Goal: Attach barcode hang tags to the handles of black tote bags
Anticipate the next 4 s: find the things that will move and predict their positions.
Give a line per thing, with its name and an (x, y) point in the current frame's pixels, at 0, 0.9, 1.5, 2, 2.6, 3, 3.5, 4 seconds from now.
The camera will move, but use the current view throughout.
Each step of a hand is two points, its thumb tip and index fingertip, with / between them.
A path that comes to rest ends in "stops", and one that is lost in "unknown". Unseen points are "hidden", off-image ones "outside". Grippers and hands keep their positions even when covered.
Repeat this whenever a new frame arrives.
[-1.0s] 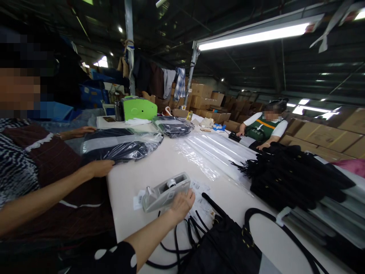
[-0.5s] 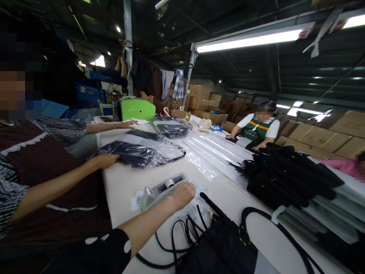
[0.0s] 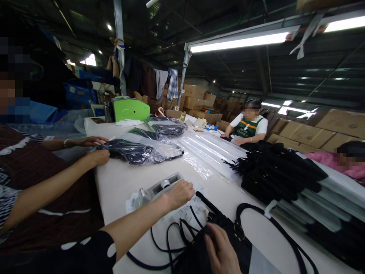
black tote bag with paper band: (217, 250) (213, 236) (215, 242) (213, 243) (212, 240) (209, 240) (212, 242) outside
left hand: (190, 191)/(189, 195) (197, 221)/(199, 206) (192, 204)/(189, 204) (192, 200)/(192, 205) (192, 207)/(192, 211) (191, 205)/(190, 209) (191, 200)/(189, 206) (192, 200)/(191, 207)
right hand: (205, 225)/(203, 215) (205, 193)/(203, 200) (205, 197)/(206, 206) (200, 199)/(199, 206) (203, 191)/(202, 196) (202, 190)/(200, 195) (201, 198)/(199, 203) (197, 196)/(195, 205)

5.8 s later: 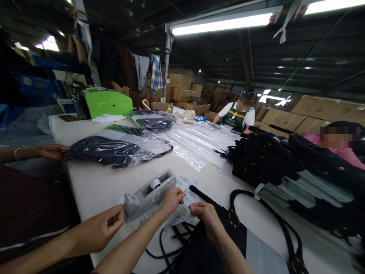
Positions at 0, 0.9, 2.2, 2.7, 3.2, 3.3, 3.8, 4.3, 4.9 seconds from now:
grey barcode hang tag: (181, 214) (211, 228) hidden hidden hidden hidden (255, 244) (243, 244) (238, 253)
black tote bag with paper band: (242, 250) (242, 250) (262, 269) (263, 265) (261, 262) (261, 262) (260, 264) (263, 261) (265, 263)
right hand: (190, 208)/(192, 212) (221, 212)/(217, 214) unknown

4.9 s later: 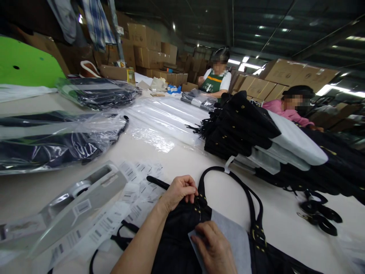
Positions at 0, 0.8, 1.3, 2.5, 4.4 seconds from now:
grey barcode hang tag: (197, 247) (200, 246) (198, 231) (196, 227) hidden
black tote bag with paper band: (225, 248) (225, 264) stops
left hand: (196, 191)/(195, 189) (207, 212)/(208, 213) (195, 218)/(199, 224) (191, 219)/(195, 226) (193, 227)/(195, 206)
right hand: (197, 233)/(196, 233) (204, 225)/(203, 227) (211, 216)/(205, 221) (201, 215)/(200, 223) outside

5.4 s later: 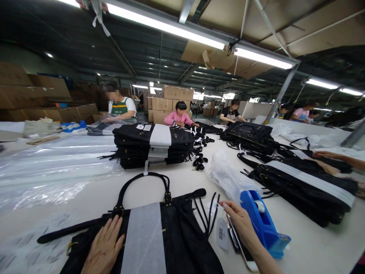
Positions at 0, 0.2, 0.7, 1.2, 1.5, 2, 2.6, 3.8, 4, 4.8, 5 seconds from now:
white hang tag with string: (222, 234) (219, 221) (176, 230) (138, 239) (148, 233) (159, 225) (156, 224) (159, 222) (159, 221) (149, 223) (147, 223)
left hand: (120, 239)/(121, 221) (122, 236)/(122, 220) (112, 225)/(121, 219) (121, 217)/(125, 222) (115, 218)/(119, 222) (120, 207)/(119, 209) (123, 206)/(121, 210) (120, 209)/(120, 210) (122, 208)/(121, 210) (112, 206)/(110, 207) (106, 206)/(105, 209)
right hand: (223, 203)/(221, 205) (217, 192)/(213, 199) (126, 212)/(129, 214) (124, 210)/(124, 217) (121, 215)/(123, 220) (130, 213)/(128, 218) (122, 212)/(124, 216) (119, 211)/(123, 216) (117, 209)/(122, 214) (116, 205)/(117, 207) (113, 208)/(111, 210)

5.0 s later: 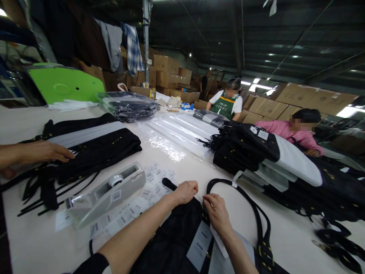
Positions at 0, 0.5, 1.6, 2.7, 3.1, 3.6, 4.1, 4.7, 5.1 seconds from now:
white hang tag with string: (218, 240) (218, 241) (211, 230) (194, 206) (182, 211) (179, 230) (185, 230) (195, 230) (200, 244)
black tote bag with paper band: (231, 257) (231, 257) (231, 257) (231, 257) (231, 257) hidden hidden (229, 271) (229, 271)
left hand: (200, 192)/(197, 192) (199, 191)/(199, 193) (204, 196)/(202, 200) (198, 241)/(200, 228) (185, 235)/(186, 232) unknown
right hand: (205, 199)/(201, 198) (205, 198)/(202, 202) (211, 226)/(215, 224) (196, 215)/(193, 224) (215, 233)/(212, 229) unknown

